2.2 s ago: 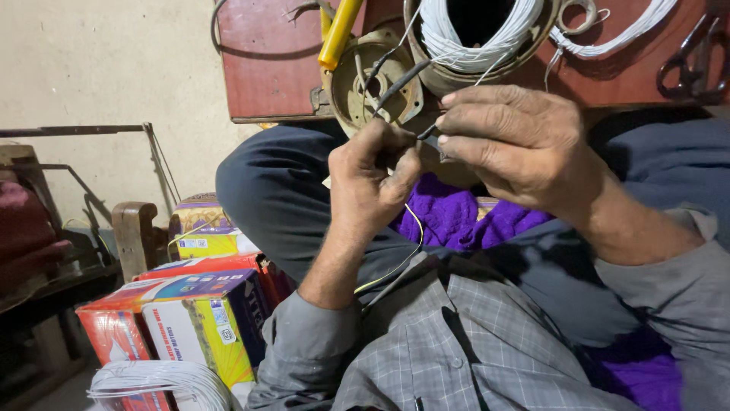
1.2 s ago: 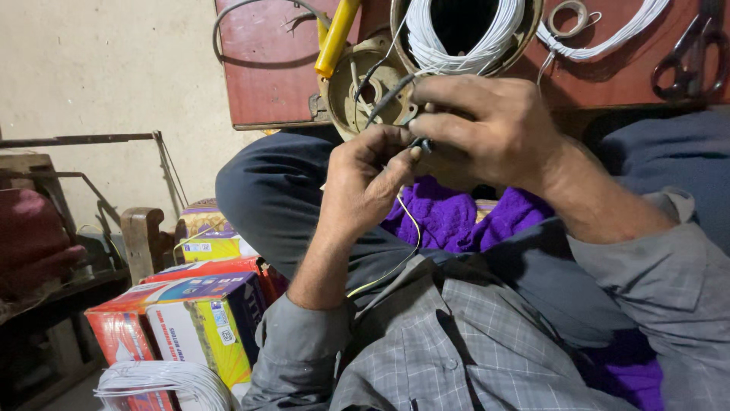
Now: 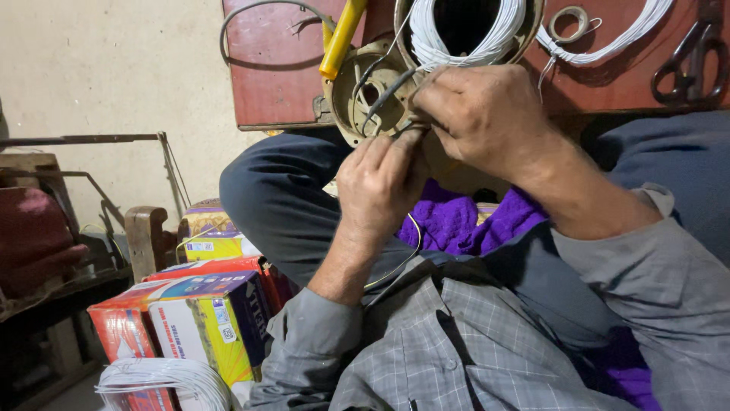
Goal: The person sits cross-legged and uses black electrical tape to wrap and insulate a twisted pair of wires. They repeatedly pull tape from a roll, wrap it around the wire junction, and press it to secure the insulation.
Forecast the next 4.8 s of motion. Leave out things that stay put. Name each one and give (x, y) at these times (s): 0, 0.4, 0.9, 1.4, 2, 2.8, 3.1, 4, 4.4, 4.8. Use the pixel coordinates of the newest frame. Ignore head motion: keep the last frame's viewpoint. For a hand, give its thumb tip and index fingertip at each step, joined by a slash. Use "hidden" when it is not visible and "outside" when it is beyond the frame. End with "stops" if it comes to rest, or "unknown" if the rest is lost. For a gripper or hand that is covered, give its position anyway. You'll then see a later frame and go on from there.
spliced red and white wire: (411, 128) (422, 139) (424, 137) (411, 130) (432, 141) (432, 139) (424, 121) (427, 135) (428, 140) (438, 137)
left hand: (417, 152)/(414, 133) (420, 150)/(426, 141) (412, 149)/(419, 141) (418, 155)/(414, 138) (431, 152)/(433, 148) (420, 164)/(411, 152) (416, 151)/(425, 124) (424, 144)/(432, 133) (419, 160)/(417, 144) (414, 157)/(417, 135)
right hand: (420, 122)/(418, 98) (423, 151)/(424, 115) (436, 150)/(436, 129) (434, 127)/(422, 99) (442, 149)/(436, 117) (449, 128)/(448, 112) (434, 116)/(439, 101) (450, 146)/(439, 122) (470, 149)/(440, 117) (460, 141)/(455, 113)

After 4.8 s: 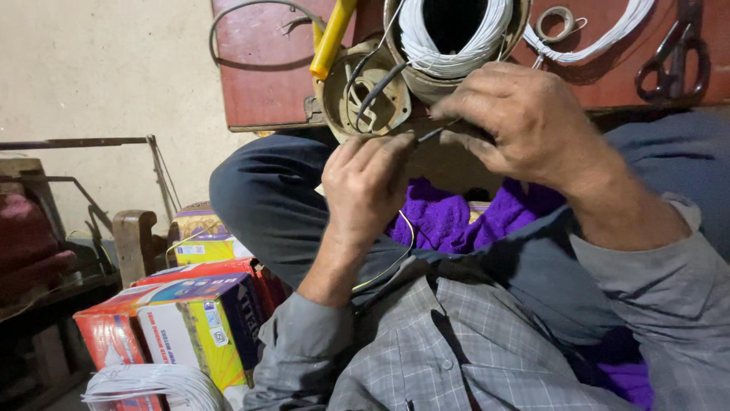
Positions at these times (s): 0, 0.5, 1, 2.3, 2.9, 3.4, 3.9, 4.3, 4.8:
black electrical tape roll: (554, 25) (554, 25) (554, 25) (555, 85) (457, 189) (445, 190) (440, 190) (437, 155) (437, 160)
spliced red and white wire: (429, 135) (425, 137) (413, 144) (422, 134) (422, 134) (422, 134) (422, 134) (434, 133) (416, 138)
left hand: (406, 155)/(408, 134) (411, 156)/(398, 127) (392, 159)/(392, 145) (413, 208)/(410, 196) (438, 208)/(430, 185) (434, 209)/(419, 203) (422, 191)/(427, 193) (375, 172)/(362, 152) (392, 170)/(385, 124)
right hand: (451, 139)/(445, 110) (462, 132)/(452, 123) (448, 140)/(437, 125) (550, 90)/(581, 65) (454, 211)/(468, 194) (448, 211)/(444, 195) (455, 190)/(442, 166) (438, 141)/(422, 134) (442, 156)/(422, 135)

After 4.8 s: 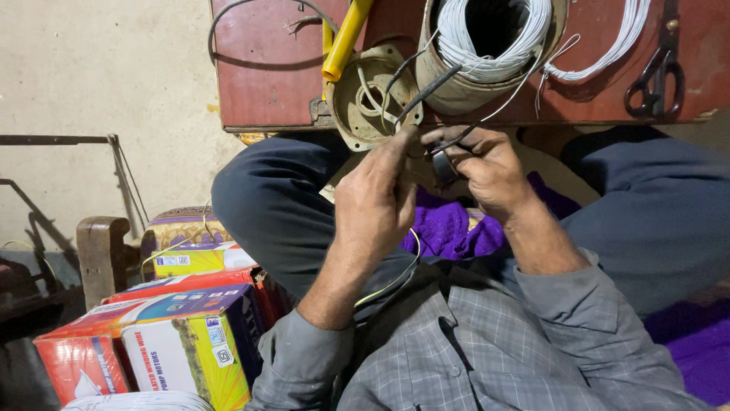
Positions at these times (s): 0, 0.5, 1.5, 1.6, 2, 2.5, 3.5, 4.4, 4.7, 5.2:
black electrical tape roll: (443, 167) (438, 162) (439, 165) (441, 165) (445, 171) (448, 176) (445, 182) (454, 184) (462, 180) (432, 161)
left hand: (408, 176)/(408, 128) (414, 151)/(417, 131) (417, 142)/(413, 146) (419, 146)/(415, 149) (423, 152)/(419, 155) (418, 161)/(417, 155) (412, 179)/(423, 156) (418, 174)/(418, 167) (409, 178)/(420, 154) (414, 182)/(414, 169)
right hand: (447, 163)/(429, 142) (445, 154)/(428, 136) (444, 151)/(427, 138) (446, 153)/(430, 139) (447, 160)/(433, 146) (449, 168)/(434, 157) (457, 189)/(438, 174) (451, 179)/(437, 170) (474, 159)/(456, 167) (450, 140)/(449, 112)

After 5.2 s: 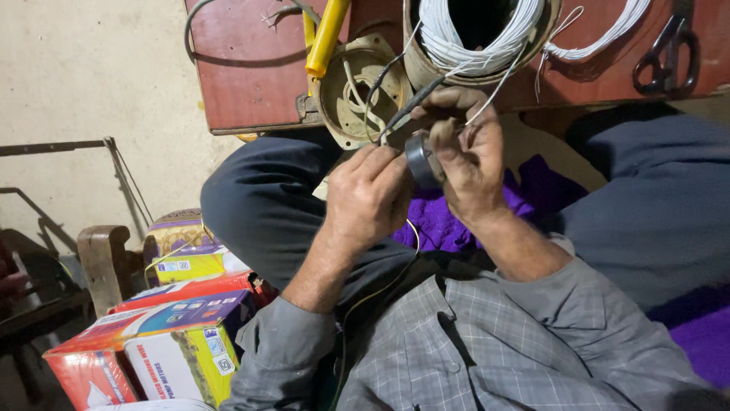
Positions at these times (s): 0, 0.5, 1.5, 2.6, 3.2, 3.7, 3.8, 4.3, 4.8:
black electrical tape roll: (423, 161) (415, 130) (444, 195) (467, 203) (468, 200) (469, 197) (471, 198) (466, 197) (469, 187)
spliced red and white wire: (439, 148) (446, 144) (434, 166) (455, 177) (453, 183) (460, 176) (461, 177) (459, 172) (456, 173)
left hand: (408, 179)/(407, 167) (421, 144)/(400, 170) (410, 189)/(412, 164) (442, 187)/(438, 174) (439, 202)/(441, 175) (446, 195)/(440, 170) (449, 190)/(448, 174) (439, 190)/(442, 163) (440, 195)/(436, 174)
right hand: (442, 135)/(442, 105) (458, 163)/(431, 137) (468, 187)/(442, 180) (469, 192)/(454, 182) (442, 163)/(437, 142) (467, 188)/(458, 168) (473, 186)/(466, 167) (493, 207)/(470, 182) (471, 178)/(446, 167)

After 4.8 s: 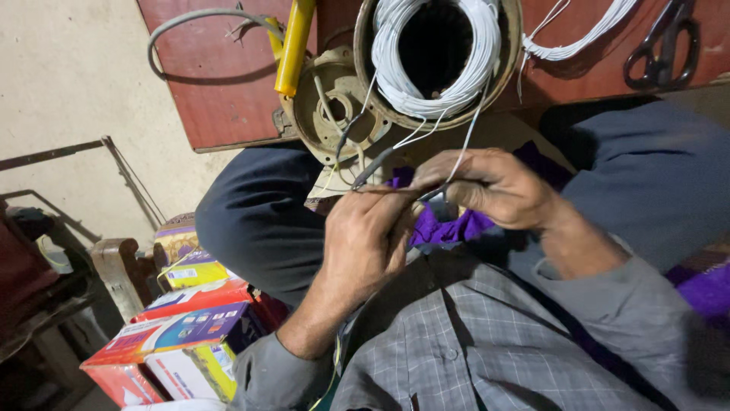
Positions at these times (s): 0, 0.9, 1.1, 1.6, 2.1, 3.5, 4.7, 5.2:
black electrical tape roll: (445, 207) (435, 162) (450, 198) (475, 206) hidden (460, 187) (454, 178) (432, 143)
spliced red and white wire: (432, 193) (435, 198) (434, 190) (440, 193) (443, 192) (437, 186) (438, 182) (426, 169)
left hand: (417, 215)/(413, 194) (421, 212)/(424, 189) (424, 209)/(420, 189) (425, 202)/(425, 179) (435, 211)/(434, 188) (435, 197)/(429, 186) (436, 191)/(431, 172) (413, 183)/(410, 159)
right hand: (446, 198)/(423, 187) (424, 175)/(422, 147) (450, 182)/(430, 180) (469, 171)/(456, 183) (439, 169)/(427, 148) (467, 165)/(439, 168) (480, 202)/(455, 171) (440, 148)/(452, 122)

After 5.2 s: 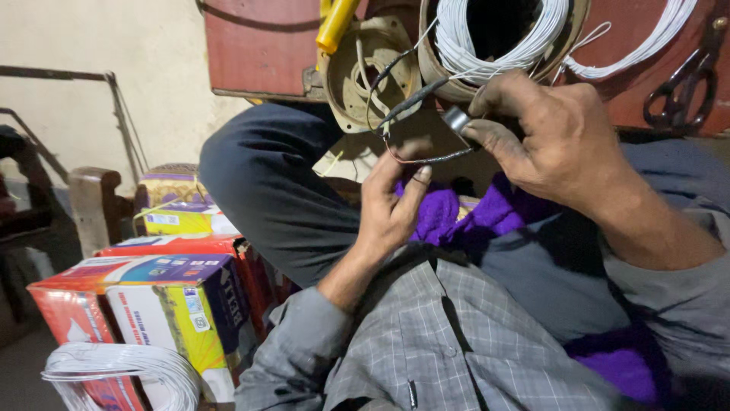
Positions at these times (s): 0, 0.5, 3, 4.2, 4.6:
black electrical tape roll: (460, 123) (463, 148) (468, 162) (463, 170) (447, 167)
spliced red and white wire: (441, 158) (437, 146) (432, 155) (422, 155) (421, 158)
left hand: (425, 169)/(429, 144) (448, 147)/(453, 120) (445, 164)/(450, 133) (457, 164)/(454, 150) (452, 169)/(466, 169)
right hand: (467, 131)/(485, 107) (538, 259)/(565, 220) unknown

